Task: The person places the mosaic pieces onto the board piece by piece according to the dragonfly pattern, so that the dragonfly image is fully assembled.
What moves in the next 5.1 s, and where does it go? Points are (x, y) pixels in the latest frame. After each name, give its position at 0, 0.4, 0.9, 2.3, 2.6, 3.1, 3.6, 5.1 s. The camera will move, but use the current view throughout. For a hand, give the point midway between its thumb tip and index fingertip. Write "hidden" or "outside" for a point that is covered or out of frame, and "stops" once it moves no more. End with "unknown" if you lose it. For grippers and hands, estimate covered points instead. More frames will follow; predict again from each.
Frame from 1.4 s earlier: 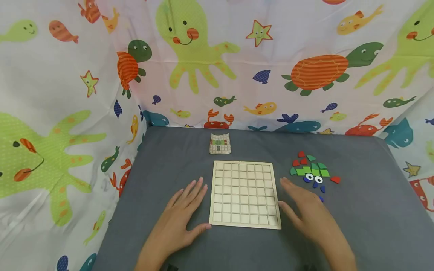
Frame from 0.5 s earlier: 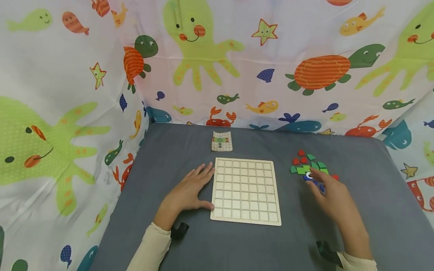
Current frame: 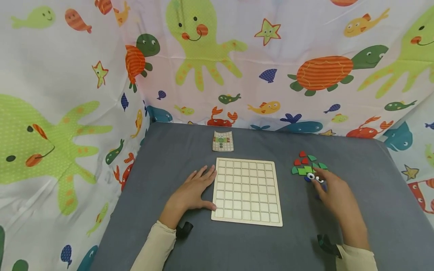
white eye tile: (310, 176) (310, 176) (309, 176) (278, 169) (257, 169) (241, 169) (237, 169) (237, 172)
right hand: (313, 174) (311, 176) (309, 176) (278, 169) (255, 170) (239, 170) (235, 169) (273, 169)

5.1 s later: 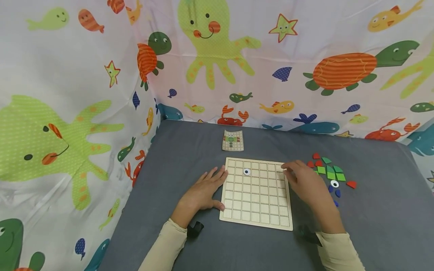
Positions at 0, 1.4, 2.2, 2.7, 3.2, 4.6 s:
white eye tile: (334, 184) (334, 184) (324, 183) (296, 175) (266, 171) (255, 173)
right hand: (284, 171) (333, 185) (323, 184) (297, 176) (268, 173) (257, 174)

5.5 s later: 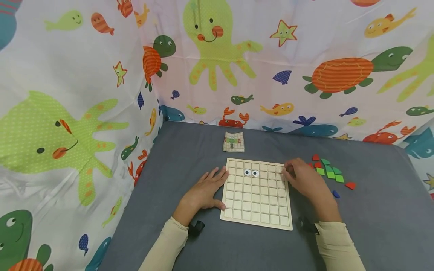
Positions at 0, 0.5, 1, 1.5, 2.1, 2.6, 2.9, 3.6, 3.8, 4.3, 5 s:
dark green quarter-circle tile: (307, 173) (307, 173) (305, 173) (300, 174) (287, 172) (263, 175) (253, 178) (248, 180) stops
right hand: (285, 171) (304, 173) (303, 173) (301, 174) (288, 172) (265, 176) (254, 179) (249, 181) stops

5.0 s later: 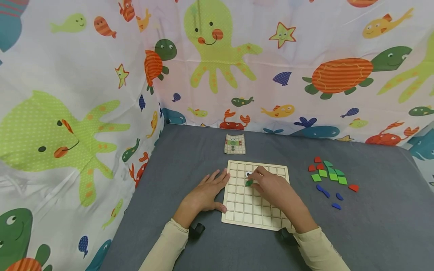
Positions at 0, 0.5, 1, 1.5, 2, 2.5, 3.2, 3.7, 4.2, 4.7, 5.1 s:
dark green quarter-circle tile: (340, 173) (340, 173) (340, 173) hidden hidden hidden (339, 172) (339, 171) (339, 171) (308, 166) (277, 175)
right hand: (251, 183) (270, 182) (302, 175) (329, 170) (336, 172) (336, 172) (336, 171) (336, 172) (335, 172) (305, 166) (276, 174)

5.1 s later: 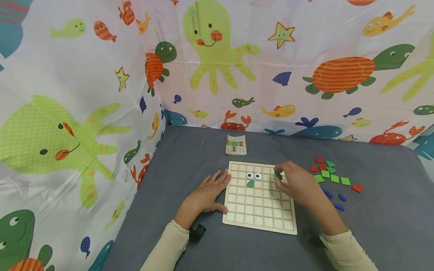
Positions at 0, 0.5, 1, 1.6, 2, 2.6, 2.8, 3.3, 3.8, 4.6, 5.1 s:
dark green quarter-circle tile: (278, 175) (263, 182) (259, 183) stops
right hand: (277, 174) (262, 183) (258, 185) (258, 186) (258, 186) (264, 185) (271, 182) (296, 176) (323, 173) (333, 172) (332, 171)

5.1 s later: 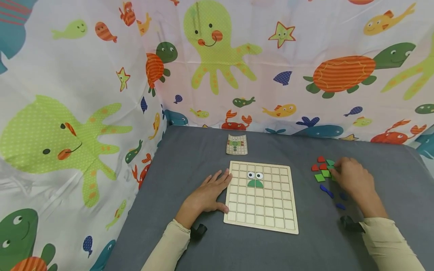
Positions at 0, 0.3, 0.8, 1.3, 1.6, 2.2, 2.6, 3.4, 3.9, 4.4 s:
dark green quarter-circle tile: (331, 168) (324, 165) (270, 182) (253, 191) stops
right hand: (333, 170) (324, 167) (275, 185) (255, 193) (254, 194) (252, 195) (251, 194) (252, 194) (252, 193) (265, 184)

